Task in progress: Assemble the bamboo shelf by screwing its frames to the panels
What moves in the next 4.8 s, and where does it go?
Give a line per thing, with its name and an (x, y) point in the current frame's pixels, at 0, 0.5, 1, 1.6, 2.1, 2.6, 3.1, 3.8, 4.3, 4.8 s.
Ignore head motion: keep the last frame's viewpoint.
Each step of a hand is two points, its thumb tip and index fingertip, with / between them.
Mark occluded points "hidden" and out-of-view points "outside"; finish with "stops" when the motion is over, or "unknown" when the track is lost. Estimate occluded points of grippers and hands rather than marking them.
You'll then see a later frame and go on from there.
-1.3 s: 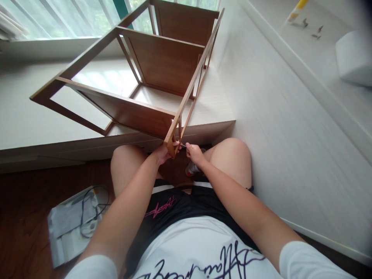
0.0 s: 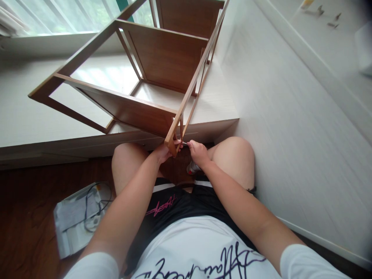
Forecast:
bamboo shelf: (150, 62) (150, 63) (149, 62) (149, 68) (144, 71) stops
right hand: (186, 143)/(191, 150) (186, 143)/(191, 150) (187, 140)/(190, 148) (188, 146)/(192, 145) (189, 146)/(192, 146) (188, 146)/(191, 151) (187, 144)/(191, 152) (189, 147)/(188, 145) (189, 143)/(188, 149) (186, 147)/(190, 138)

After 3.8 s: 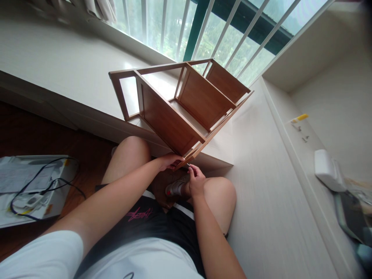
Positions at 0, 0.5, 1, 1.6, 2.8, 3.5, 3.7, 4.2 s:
right hand: (191, 168)/(190, 166) (192, 165)/(188, 169) (189, 166)/(193, 161) (187, 166)/(186, 170) (184, 166)/(185, 170) (199, 163)/(196, 173) (195, 165)/(191, 173) (193, 166)/(195, 174)

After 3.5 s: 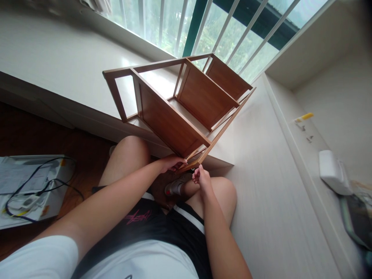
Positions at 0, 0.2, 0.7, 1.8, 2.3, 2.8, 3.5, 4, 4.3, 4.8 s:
right hand: (199, 164)/(196, 174) (195, 166)/(191, 174) (193, 167)/(195, 175) (194, 165)/(194, 172) (195, 165)/(189, 170) (195, 165)/(193, 173) (195, 166)/(191, 173) (195, 167)/(190, 174) (194, 167)/(188, 170) (192, 167)/(187, 167)

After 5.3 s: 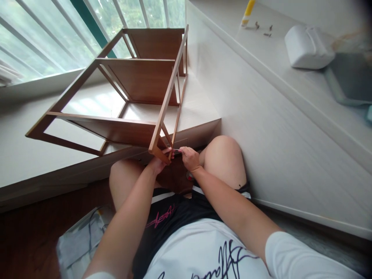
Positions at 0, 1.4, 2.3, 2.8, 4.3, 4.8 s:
bamboo shelf: (133, 88) (130, 86) (131, 84) (130, 84) hidden (115, 103)
small metal screwdriver: (177, 150) (177, 150) (177, 150) (176, 150) (170, 155) (166, 158)
right hand: (180, 150)/(178, 152) (180, 145)/(179, 158) (179, 148)/(181, 157) (179, 147)/(180, 158) (173, 150)/(175, 161) (167, 153)/(172, 165)

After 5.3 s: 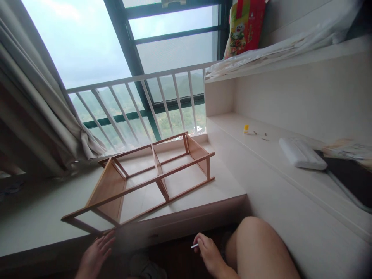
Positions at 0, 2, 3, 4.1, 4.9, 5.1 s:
small metal screw: (265, 139) (260, 138) (155, 182) (159, 179) hidden hidden
left hand: (105, 242)/(104, 239) (159, 189)/(169, 187) (166, 186)/(158, 182) (168, 187)/(168, 184) stops
right hand: (198, 238)/(195, 247) (261, 139)/(264, 139) (159, 184)/(159, 183) (162, 179)/(165, 182) (163, 179)/(167, 189) (170, 181)/(170, 196)

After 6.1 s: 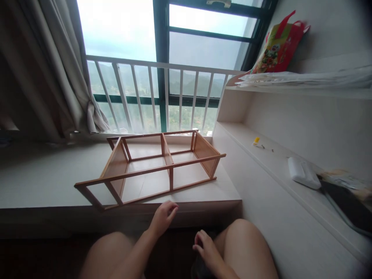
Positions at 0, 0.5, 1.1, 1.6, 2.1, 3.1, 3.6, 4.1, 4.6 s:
bamboo shelf: (164, 161) (164, 161) (172, 156) (178, 156) stops
small metal screwdriver: hidden (195, 211) (194, 175) (196, 164) stops
left hand: (175, 208)/(178, 210) (171, 181)/(177, 166) (179, 167)/(184, 155) (189, 163)/(188, 157) stops
right hand: (196, 248)/(197, 247) (200, 213)/(201, 215) (196, 176)/(197, 178) (197, 166)/(198, 167) stops

